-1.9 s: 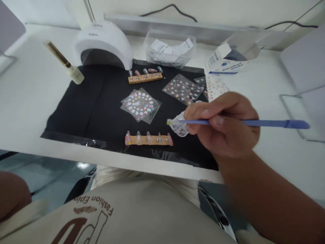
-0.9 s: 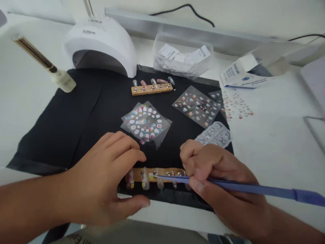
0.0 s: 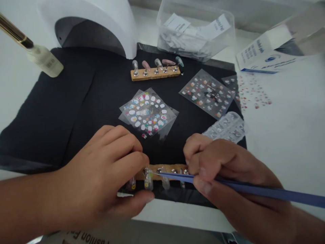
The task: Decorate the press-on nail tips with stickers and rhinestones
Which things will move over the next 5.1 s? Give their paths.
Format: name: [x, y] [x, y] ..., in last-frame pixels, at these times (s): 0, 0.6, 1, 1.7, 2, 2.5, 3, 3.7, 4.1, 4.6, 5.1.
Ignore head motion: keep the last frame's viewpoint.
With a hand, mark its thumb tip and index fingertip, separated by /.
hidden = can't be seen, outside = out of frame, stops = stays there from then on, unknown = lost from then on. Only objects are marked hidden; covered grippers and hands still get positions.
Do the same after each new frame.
blue-purple tweezers: [244, 188] [243, 186] [241, 187] [241, 196] [244, 200] [274, 198] hidden hidden hidden hidden hidden
clear sheet of white and colorful stickers: [147, 113] [147, 113] [147, 113] [147, 113] [147, 113] [147, 113] [147, 113] [147, 113] [147, 113] [155, 120] [163, 121]
left hand: [145, 180]/[147, 169] [145, 180]/[146, 170] [146, 182]/[152, 168] [148, 183]/[152, 170] [144, 181]/[152, 168] [144, 183]/[158, 165] [142, 162]/[155, 178] [142, 162]/[154, 178] [123, 113]/[135, 89] [151, 132]/[162, 97] [156, 127]/[182, 106]
right hand: [193, 174]/[206, 186] [192, 170]/[204, 178] [192, 171]/[201, 180] [193, 177]/[203, 192] [197, 183]/[203, 196] [214, 174]/[234, 191] unknown

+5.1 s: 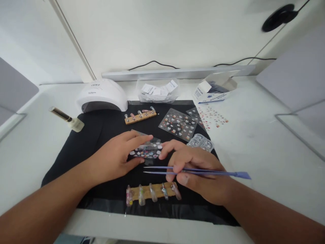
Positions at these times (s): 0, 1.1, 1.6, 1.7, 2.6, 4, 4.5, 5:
blue-purple tweezers: [198, 172] [230, 192] [223, 189] [222, 190] [223, 194] [208, 192] [204, 193] [204, 190]
clear sheet of white and colorful stickers: [146, 149] [156, 154] [158, 153] [158, 155] [151, 168] [156, 177] [157, 178] [158, 180]
left hand: [141, 154]/[153, 138] [143, 167]/[154, 154] [147, 175]/[156, 157] [148, 174]/[156, 154] [146, 165]/[149, 151] [145, 172]/[156, 172] [145, 172]/[157, 172] [146, 175]/[158, 173]
right hand: [174, 174]/[175, 177] [202, 193]/[193, 190] [202, 189]/[193, 187] [198, 191]/[189, 191] [196, 191]/[190, 188] [198, 198]/[192, 201] [192, 196]/[179, 195] [194, 197]/[179, 199]

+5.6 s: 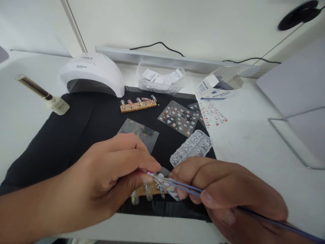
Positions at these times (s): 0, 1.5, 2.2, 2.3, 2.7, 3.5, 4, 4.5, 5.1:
blue-purple tweezers: [236, 207] hidden [239, 212] [238, 215] [242, 227] outside [220, 202] [210, 200] [205, 196]
clear sheet of white and colorful stickers: [160, 182] [154, 184] [155, 186] [154, 186] [152, 187] [128, 145] stops
tiny teal sticker: hidden [153, 177] [152, 177] [150, 177] [151, 186] [146, 207] [147, 197] [146, 196] [145, 196]
left hand: [146, 171]/[162, 173] [150, 172]/[164, 171] [147, 168]/[163, 174] [149, 166]/[164, 170] [148, 162]/[163, 163] [122, 157]/[127, 142] [144, 198]/[144, 179] [145, 192]/[142, 184] [144, 192]/[142, 184]
right hand: [217, 212]/[199, 213] [212, 217]/[196, 215] [215, 213]/[188, 212] [215, 215]/[188, 216] [223, 229]/[194, 234] [196, 215]/[185, 226] [181, 192]/[179, 206] [174, 194]/[180, 211] [172, 191]/[177, 208]

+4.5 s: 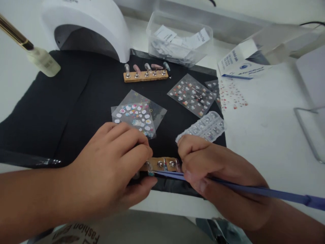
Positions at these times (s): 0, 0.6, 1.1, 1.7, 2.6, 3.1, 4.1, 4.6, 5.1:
blue-purple tweezers: [241, 188] [234, 184] [232, 182] [234, 192] [215, 211] [218, 203] [193, 214] [197, 208] [244, 183]
left hand: [150, 169]/[147, 161] [148, 168]/[147, 161] [149, 167]/[147, 161] [150, 166]/[148, 160] [149, 165]/[148, 162] [149, 166]/[147, 161] [150, 166]/[148, 161] [149, 167]/[148, 163] [146, 172]/[152, 150]
right hand: [187, 175]/[195, 194] [186, 172]/[191, 191] [186, 169]/[189, 186] [185, 174]/[181, 189] [191, 203]/[176, 206] [188, 187]/[186, 204] [181, 209]/[179, 221] [187, 208]/[185, 220] unknown

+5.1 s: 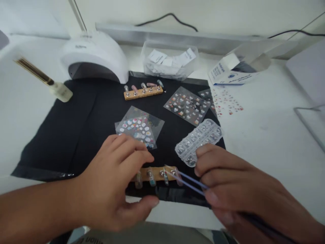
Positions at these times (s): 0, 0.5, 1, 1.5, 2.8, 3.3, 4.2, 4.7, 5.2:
blue-purple tweezers: [229, 186] [274, 151] [269, 150] [265, 152] [282, 149] [280, 146] hidden hidden hidden
clear sheet of white and colorful stickers: [136, 132] [138, 131] [137, 136] [134, 125] [132, 131] [134, 128] [155, 152] [155, 150] [162, 162]
left hand: [146, 181]/[150, 160] [136, 133]/[129, 106] [140, 131]/[139, 108] [137, 127]/[140, 106] [133, 116]/[135, 116] [135, 116]/[133, 93] [146, 146]/[168, 128] [149, 149]/[167, 139] [153, 158]/[168, 156]

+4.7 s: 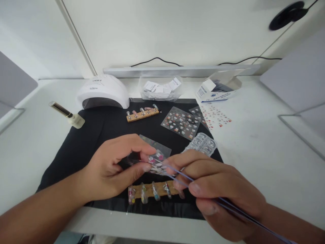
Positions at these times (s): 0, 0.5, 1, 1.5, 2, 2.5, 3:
blue-purple tweezers: [221, 202] [224, 186] [227, 190] [224, 193] [222, 193] [225, 198] [226, 194]
clear sheet of white and colorful stickers: [152, 165] [157, 173] [157, 177] [154, 180] [154, 181] [156, 180] [155, 172]
left hand: [147, 164]/[159, 155] [151, 171]/[160, 168] [151, 176]/[160, 176] [153, 179]/[160, 180] [152, 177]/[160, 177] [150, 178]/[156, 179] [146, 169]/[154, 164]
right hand: [200, 207]/[185, 196] [217, 195]/[196, 189] [211, 204]/[194, 199] [209, 204]/[192, 203] [207, 206]/[192, 206] [204, 203]/[183, 199] [197, 189]/[181, 191]

